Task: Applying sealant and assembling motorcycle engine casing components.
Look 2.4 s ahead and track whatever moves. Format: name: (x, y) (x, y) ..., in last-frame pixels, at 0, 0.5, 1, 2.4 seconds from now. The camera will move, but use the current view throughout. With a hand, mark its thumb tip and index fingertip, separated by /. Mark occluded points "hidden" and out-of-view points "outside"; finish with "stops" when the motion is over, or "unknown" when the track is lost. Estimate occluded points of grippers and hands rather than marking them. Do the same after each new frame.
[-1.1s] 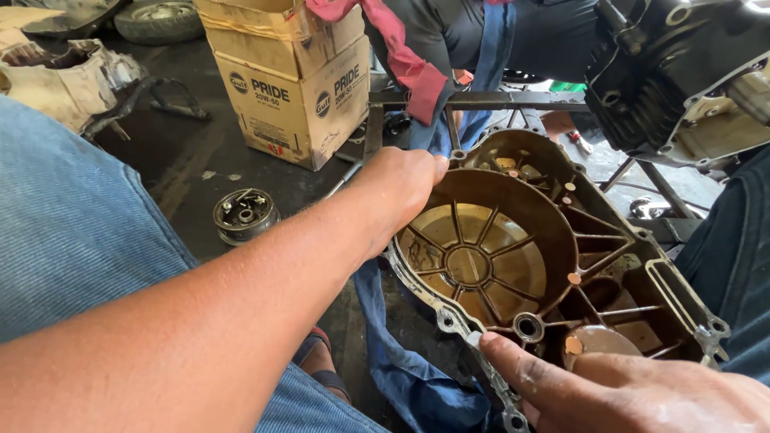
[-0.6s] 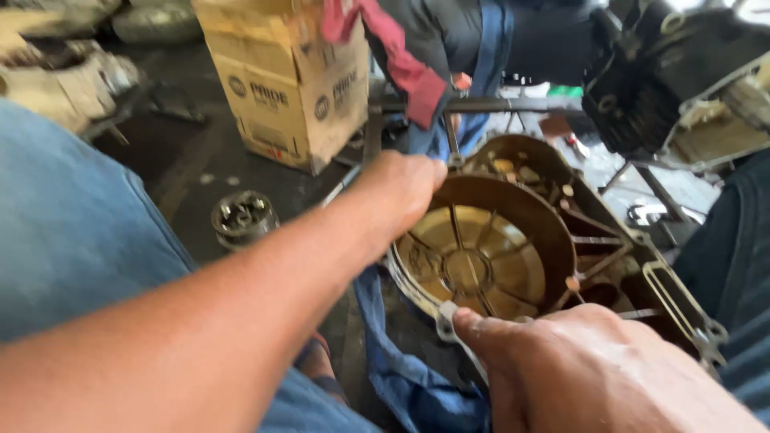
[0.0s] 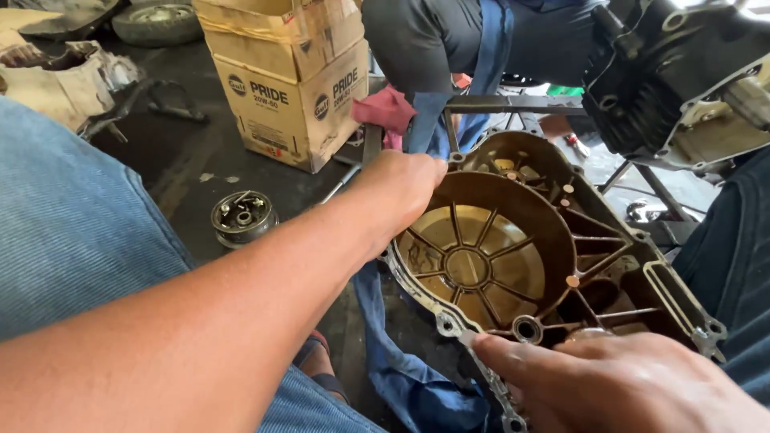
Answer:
right hand: (529, 402)/(486, 338) (519, 390)/(470, 341) (542, 378)/(459, 332) (559, 377)/(455, 338)

